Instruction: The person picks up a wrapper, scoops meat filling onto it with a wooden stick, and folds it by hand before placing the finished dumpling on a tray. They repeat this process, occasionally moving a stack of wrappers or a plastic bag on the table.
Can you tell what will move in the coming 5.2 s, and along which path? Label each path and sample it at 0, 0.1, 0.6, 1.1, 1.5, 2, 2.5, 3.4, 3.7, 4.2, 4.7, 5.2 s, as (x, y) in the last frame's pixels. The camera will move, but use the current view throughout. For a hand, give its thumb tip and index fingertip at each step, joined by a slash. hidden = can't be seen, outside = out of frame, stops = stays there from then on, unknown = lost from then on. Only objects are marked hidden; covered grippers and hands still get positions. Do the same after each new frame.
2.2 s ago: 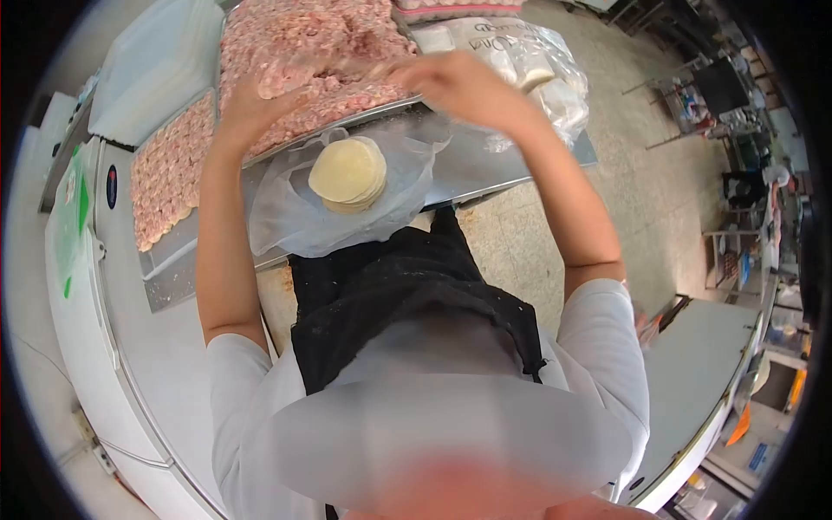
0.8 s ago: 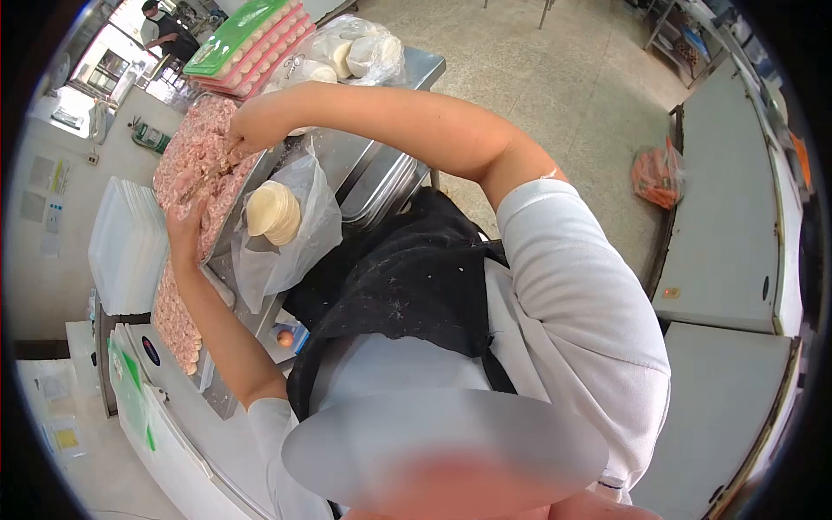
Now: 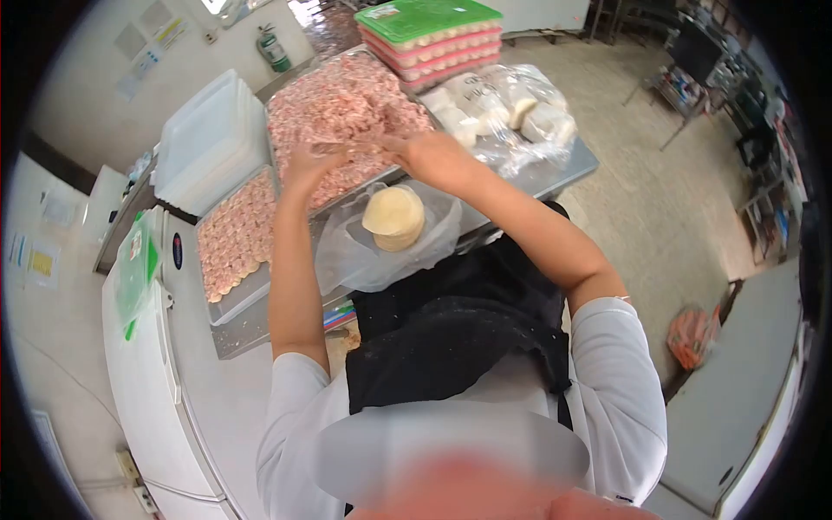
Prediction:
wooden stick: (360, 147) (384, 148) (348, 137) (347, 129) (338, 108) (357, 95) (356, 103) (366, 141) (356, 139) (377, 127) (358, 124) (329, 135)
meat-filled dumpling: (322, 151) (328, 162) (307, 160) (312, 147) (282, 150) (238, 258) (251, 269) hidden hidden hidden hidden hidden
round dumpling wrapper: hidden hidden hidden hidden hidden (389, 211) (389, 211) (397, 203) (387, 207) (323, 205) (310, 158) (312, 140)
left hand: (347, 158)/(329, 145) (342, 162)/(321, 146) (329, 169)/(319, 154) (336, 153)/(322, 137) (301, 155)/(282, 139) (252, 275)/(224, 248) (264, 275)/(237, 249) (390, 212)/(388, 195) (372, 198)/(376, 192) (304, 197)/(307, 190) (283, 156)/(294, 145) (260, 157)/(293, 128)
right hand: (395, 155)/(387, 138) (415, 149)/(410, 139) (391, 134)/(378, 120) (393, 127)/(384, 116) (375, 119)/(368, 112) (385, 114)/(379, 119) (383, 122)/(378, 124) (384, 138)/(388, 137) (378, 127)/(382, 127) (387, 125)/(397, 121) (375, 124)/(375, 127) (368, 126)/(362, 118)

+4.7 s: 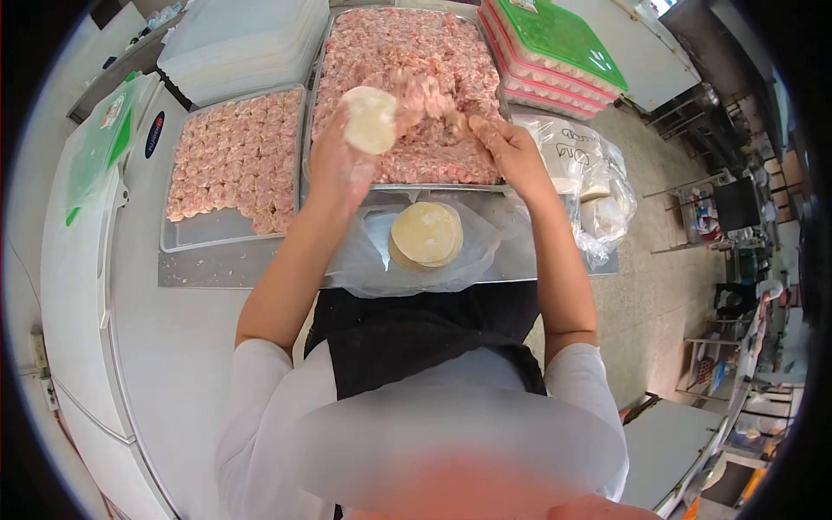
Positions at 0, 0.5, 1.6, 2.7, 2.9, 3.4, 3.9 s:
wooden stick: (451, 118) (416, 114) (452, 111) (484, 123) (429, 152) (469, 146) (429, 108)
round dumpling wrapper: (369, 120) (381, 98) (371, 115) (369, 122) (387, 134) (394, 125) (369, 122)
left hand: (344, 106)/(361, 96) (311, 88)/(370, 73) (390, 135)/(375, 67) (391, 135)/(386, 93) (400, 167)/(411, 134) (422, 161)/(418, 124) (392, 144)/(381, 119)
right hand: (472, 135)/(466, 133) (470, 139)/(466, 122) (481, 132)/(476, 138) (510, 143)/(510, 135) (458, 175)/(451, 166) (513, 173)/(504, 158) (478, 140)/(475, 128)

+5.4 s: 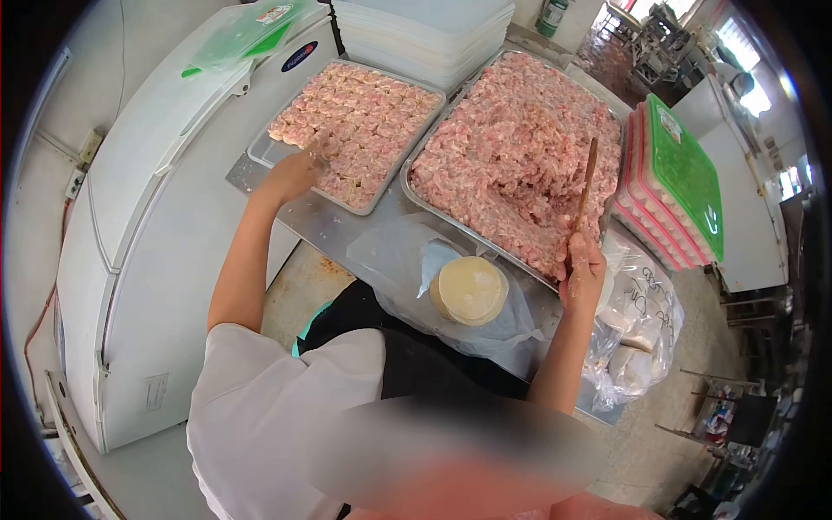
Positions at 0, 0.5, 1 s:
wooden stick: (586, 188) (569, 201) (537, 221)
round dumpling wrapper: (320, 153) (336, 162) (324, 177)
left hand: (313, 173)/(326, 134) (335, 181)/(348, 155) (461, 305)/(482, 299)
right hand: (574, 233)/(565, 221) (579, 228)/(579, 217) (544, 232)/(554, 242)

